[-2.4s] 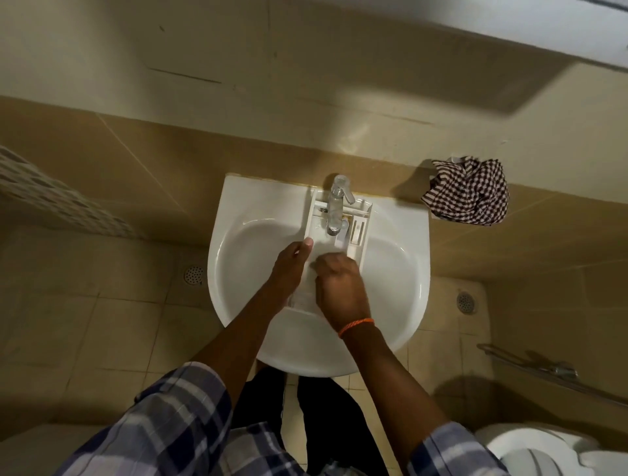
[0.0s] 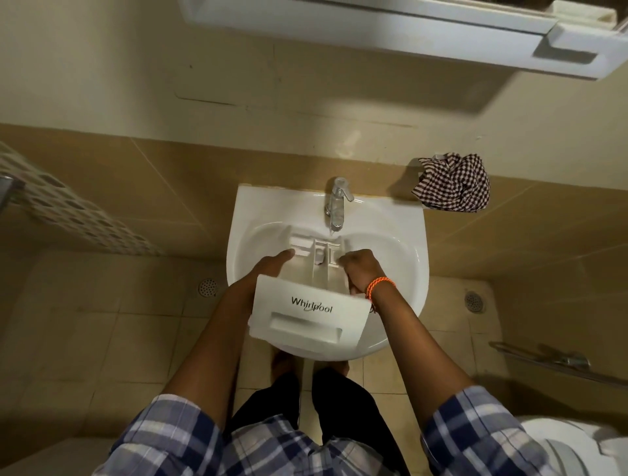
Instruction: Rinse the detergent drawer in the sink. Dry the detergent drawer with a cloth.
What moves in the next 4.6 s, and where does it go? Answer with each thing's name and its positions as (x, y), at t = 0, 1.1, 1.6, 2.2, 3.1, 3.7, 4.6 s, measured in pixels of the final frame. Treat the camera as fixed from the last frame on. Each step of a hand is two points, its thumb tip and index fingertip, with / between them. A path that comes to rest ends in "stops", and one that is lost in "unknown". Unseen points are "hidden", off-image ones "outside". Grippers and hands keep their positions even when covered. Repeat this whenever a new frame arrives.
white plastic detergent drawer: (314, 285) (300, 239) (332, 230) (346, 248) (176, 444) outside outside
checkered cloth: (452, 183) (452, 183) (450, 180) (438, 192) (251, 384) outside hidden
left hand: (295, 250)/(290, 263) (270, 228)/(275, 225) (301, 219)/(301, 218) (311, 236)/(315, 235) (121, 449)/(145, 441) outside unknown
right hand: (340, 261)/(343, 272) (369, 204)/(360, 194) (418, 198)/(427, 160) (445, 213)/(432, 185) (256, 388)/(252, 375) outside unknown

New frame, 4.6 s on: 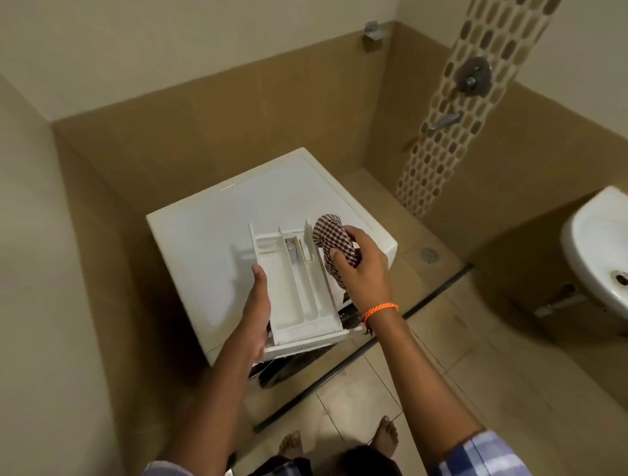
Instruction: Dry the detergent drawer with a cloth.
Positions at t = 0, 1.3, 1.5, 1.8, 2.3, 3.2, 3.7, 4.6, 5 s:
white plastic detergent drawer: (296, 290) (256, 267) (248, 266) (237, 265) (236, 271) (216, 264) (212, 258) (215, 252) (221, 258)
checkered cloth: (335, 245) (253, 241) (238, 276) (230, 291) (226, 244) (205, 291) (227, 206) (229, 270) (243, 280)
left hand: (257, 258)/(272, 270) (225, 246)/(247, 250) (211, 247)/(242, 259) (204, 245)/(221, 257) (207, 251)/(228, 253) (178, 260)/(202, 266) (167, 243)/(192, 254) (176, 242)/(181, 245) (184, 248)/(189, 251)
right hand: (334, 249)/(342, 230) (244, 260)/(244, 254) (241, 296)/(229, 280) (239, 291)/(237, 290) (232, 259)/(228, 259) (210, 282)/(206, 285) (233, 228)/(231, 191) (235, 275)/(227, 262) (246, 279)/(247, 272)

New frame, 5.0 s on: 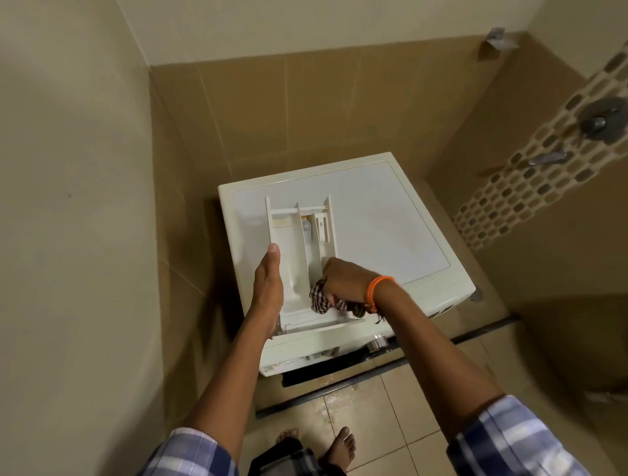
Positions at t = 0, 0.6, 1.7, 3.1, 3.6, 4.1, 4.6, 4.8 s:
white plastic detergent drawer: (304, 265) (300, 257) (299, 251) (309, 247) (305, 253) (296, 245) (305, 252) (306, 252)
checkered cloth: (327, 298) (311, 235) (315, 267) (320, 263) (324, 296) (353, 240) (329, 265) (330, 265)
left hand: (274, 247)/(270, 246) (276, 235)/(274, 240) (272, 234)/(269, 232) (280, 229)/(277, 230) (273, 238)/(271, 237) (257, 225)/(263, 234) (270, 233)/(270, 237) (273, 235)/(272, 238)
right hand: (329, 298)/(330, 290) (315, 262)/(321, 231) (301, 263)/(325, 264) (314, 252)/(319, 220) (314, 289)/(330, 279) (352, 222)/(348, 221) (320, 263)/(330, 251) (319, 257)/(335, 249)

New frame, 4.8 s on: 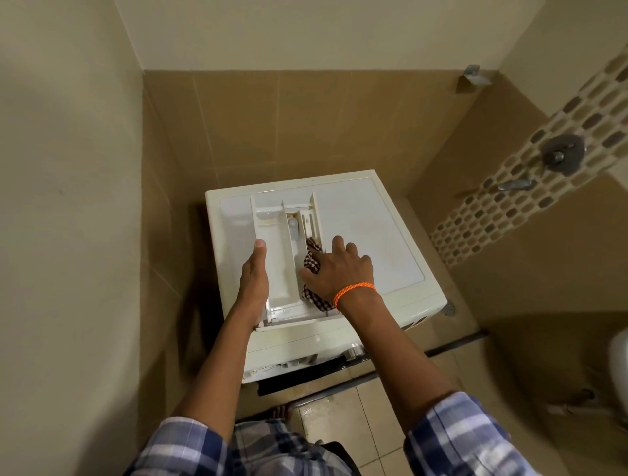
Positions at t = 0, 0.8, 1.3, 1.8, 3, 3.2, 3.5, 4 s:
white plastic detergent drawer: (290, 260) (281, 257) (278, 256) (284, 264) (295, 265) (299, 260) (299, 254) (301, 255)
checkered cloth: (313, 273) (334, 277) (296, 259) (296, 254) (306, 283) (310, 278) (315, 283) (333, 307)
left hand: (260, 242)/(258, 245) (250, 237)/(249, 238) (248, 233)/(250, 239) (258, 241)/(261, 244) (268, 245)/(267, 245) (270, 241)/(269, 239) (269, 237)/(266, 232) (270, 235)/(267, 231)
right hand: (303, 265)/(318, 258) (328, 253)/(342, 259) (287, 279)/(322, 241) (277, 277)/(303, 254) (289, 271)/(303, 250) (295, 267)/(308, 246) (304, 280)/(319, 270) (308, 294)/(329, 284)

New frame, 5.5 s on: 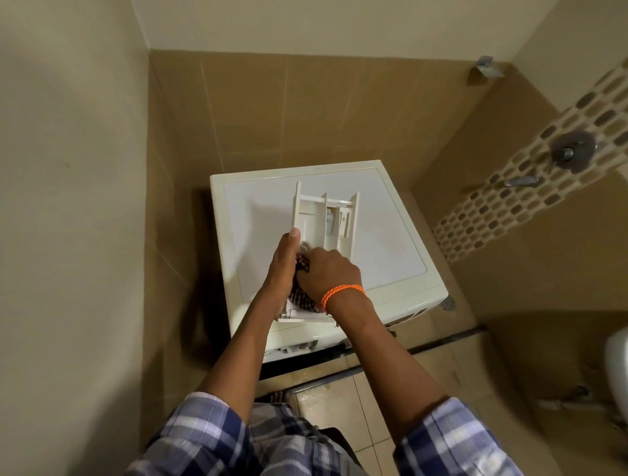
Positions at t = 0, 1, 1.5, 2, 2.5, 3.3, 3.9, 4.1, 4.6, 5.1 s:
white plastic detergent drawer: (320, 248) (313, 251) (305, 250) (305, 253) (311, 246) (316, 222) (315, 220) (309, 218) (326, 224) (309, 219)
checkered cloth: (302, 282) (296, 235) (290, 252) (308, 297) (299, 270) (334, 268) (354, 261) (368, 260) (364, 252) (353, 272)
left hand: (298, 228)/(310, 233) (290, 228)/(303, 234) (278, 229)/(299, 234) (279, 229)/(280, 237) (283, 225)/(283, 227) (289, 205)/(295, 197) (283, 202)/(286, 192) (266, 203)/(265, 203) (299, 207)/(282, 199) (326, 209)/(308, 203)
right hand: (304, 262)/(307, 256) (293, 238)/(300, 217) (291, 260)/(293, 248) (291, 284)/(295, 280) (297, 280)/(291, 273) (342, 270)/(335, 270) (368, 259)/(365, 268) (365, 243)/(355, 237) (353, 245)/(366, 259) (335, 260)/(340, 244)

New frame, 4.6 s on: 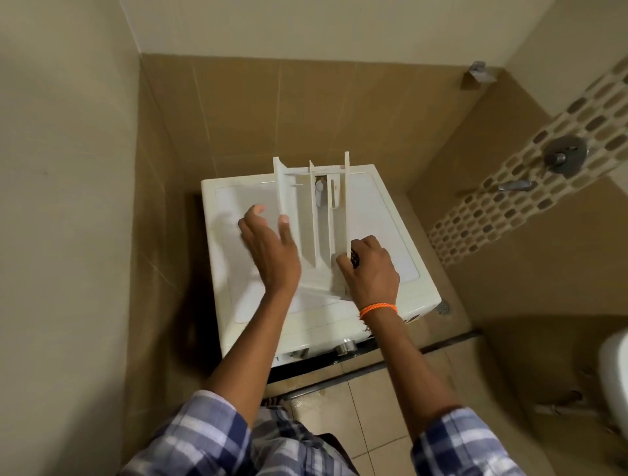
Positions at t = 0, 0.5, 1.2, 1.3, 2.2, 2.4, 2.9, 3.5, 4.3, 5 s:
white plastic detergent drawer: (316, 231) (298, 226) (286, 218) (292, 228) (303, 256) (311, 263) (316, 267) (323, 253) (315, 248) (305, 247)
checkered cloth: (354, 259) (342, 281) (358, 281) (371, 255) (293, 226) (316, 200) (357, 199) (383, 197) (369, 208) (380, 254)
left hand: (288, 214)/(271, 206) (315, 216)/(298, 209) (257, 200)/(271, 206) (254, 204)/(263, 216) (276, 221)/(296, 228) (284, 222)/(283, 224) (284, 222)/(300, 232) (304, 217)/(315, 238) (314, 226)/(317, 232) (310, 229)/(308, 233)
right hand: (343, 253)/(356, 267) (324, 268)/(330, 252) (357, 275)/(346, 265) (379, 244)/(375, 227) (313, 250)/(293, 213) (327, 209)/(320, 172) (369, 213)/(365, 175) (389, 188)/(389, 169) (380, 224)/(364, 190) (372, 232)/(355, 219)

